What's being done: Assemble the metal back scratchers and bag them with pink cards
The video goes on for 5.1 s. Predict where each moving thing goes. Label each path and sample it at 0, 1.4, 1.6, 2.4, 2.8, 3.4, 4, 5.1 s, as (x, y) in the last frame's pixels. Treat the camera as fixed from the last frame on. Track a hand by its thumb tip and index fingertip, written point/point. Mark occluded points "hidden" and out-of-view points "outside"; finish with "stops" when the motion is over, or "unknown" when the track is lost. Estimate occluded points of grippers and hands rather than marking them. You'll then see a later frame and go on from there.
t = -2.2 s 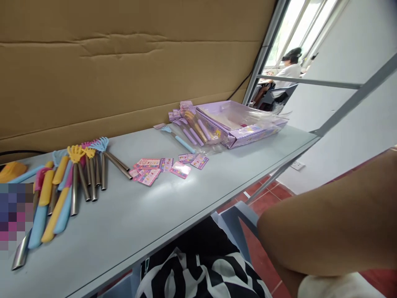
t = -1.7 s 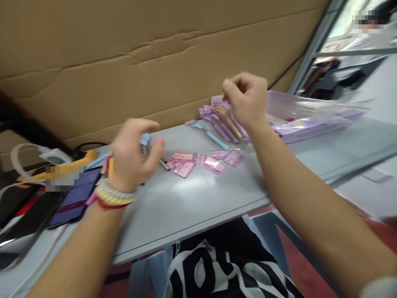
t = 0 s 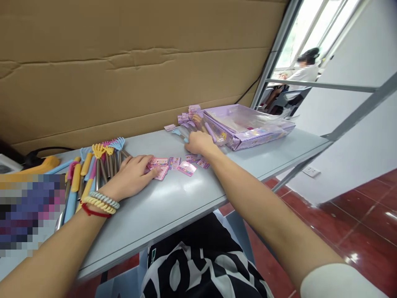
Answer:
blue back scratcher in clear bag with pink card: (184, 137) (150, 148) (147, 146) (136, 141) (140, 141) (145, 131) (189, 130) (179, 132)
left hand: (160, 167)/(156, 161) (160, 162)/(153, 141) (161, 162)/(155, 141) (144, 148)/(130, 134) (151, 152)/(138, 132) (155, 156)/(139, 128) (156, 162)/(152, 144) (156, 162)/(155, 153)
right hand: (188, 146)/(190, 141) (171, 156)/(177, 156) (169, 156)/(175, 156) (175, 161)/(168, 148) (167, 159)/(166, 146) (167, 151)/(175, 150) (190, 136)/(197, 134) (178, 140)/(183, 133)

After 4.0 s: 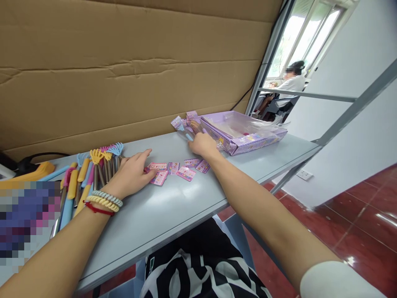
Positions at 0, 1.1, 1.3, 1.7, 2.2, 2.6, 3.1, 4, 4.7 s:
blue back scratcher in clear bag with pink card: (188, 136) (178, 138) (178, 134) stops
telescopic metal back scratcher with blue claw: hidden hidden hidden (129, 162) (131, 150) (155, 154) (153, 157) stops
left hand: (155, 168)/(151, 150) (155, 168)/(154, 158) (137, 159)/(133, 159) (134, 160)/(122, 168) (135, 154)/(127, 162) (149, 158)/(146, 159) (157, 157)/(154, 154) (159, 157)/(151, 163) (158, 158)/(151, 160)
right hand: (189, 142)/(195, 140) (177, 146)/(181, 139) (176, 139)/(178, 131) (177, 137)/(177, 139) (173, 137)/(173, 137) (169, 137)/(173, 141) (155, 152)/(165, 153) (147, 150)/(165, 162) (148, 150)/(164, 160)

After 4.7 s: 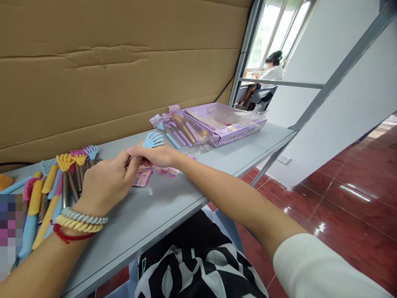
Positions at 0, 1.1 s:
telescopic metal back scratcher with blue claw: (132, 157) (139, 143)
left hand: (135, 158)/(129, 161) (126, 154)/(113, 169)
right hand: (122, 151)/(142, 160) (156, 118)/(166, 129)

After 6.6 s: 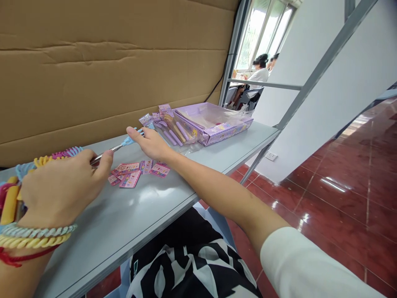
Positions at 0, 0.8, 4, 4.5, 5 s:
telescopic metal back scratcher with blue claw: (112, 151) (119, 153) (112, 138) (113, 146) (119, 155)
right hand: (122, 128)/(139, 143) (115, 143)/(117, 151) (165, 103)/(153, 120) (154, 113)/(155, 131) (145, 125)/(152, 139)

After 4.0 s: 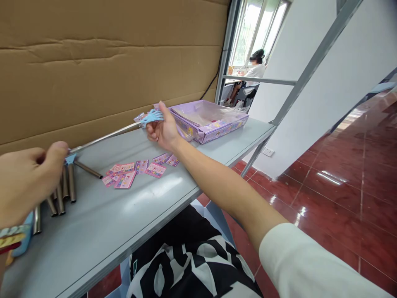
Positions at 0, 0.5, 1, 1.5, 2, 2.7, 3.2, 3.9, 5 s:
telescopic metal back scratcher with blue claw: (104, 138) (106, 147) (112, 155) (110, 164) (118, 161) (117, 157) (115, 159) (108, 166) (106, 165)
right hand: (158, 101)/(146, 118) (147, 112)/(149, 130) (139, 124)/(146, 138) (126, 135)/(140, 147) (116, 134)/(140, 145) (112, 144)/(125, 145) (114, 148)/(128, 152) stops

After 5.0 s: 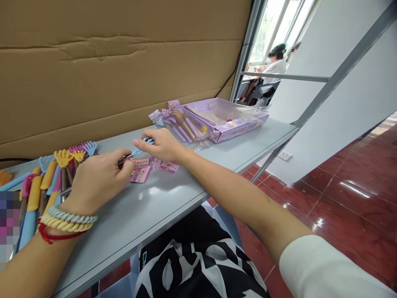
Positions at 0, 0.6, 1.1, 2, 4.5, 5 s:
telescopic metal back scratcher with blue claw: (124, 159) (125, 160) (127, 153) (133, 147) (134, 128) (143, 127)
left hand: (127, 160)/(129, 160) (129, 159)/(123, 169) (130, 156)/(123, 164) (135, 152)/(127, 162) unknown
right hand: (131, 142)/(144, 148) (126, 142)/(147, 147) (133, 129)/(148, 138) (128, 143)/(152, 142) (220, 86)/(216, 98) (213, 88)/(209, 99)

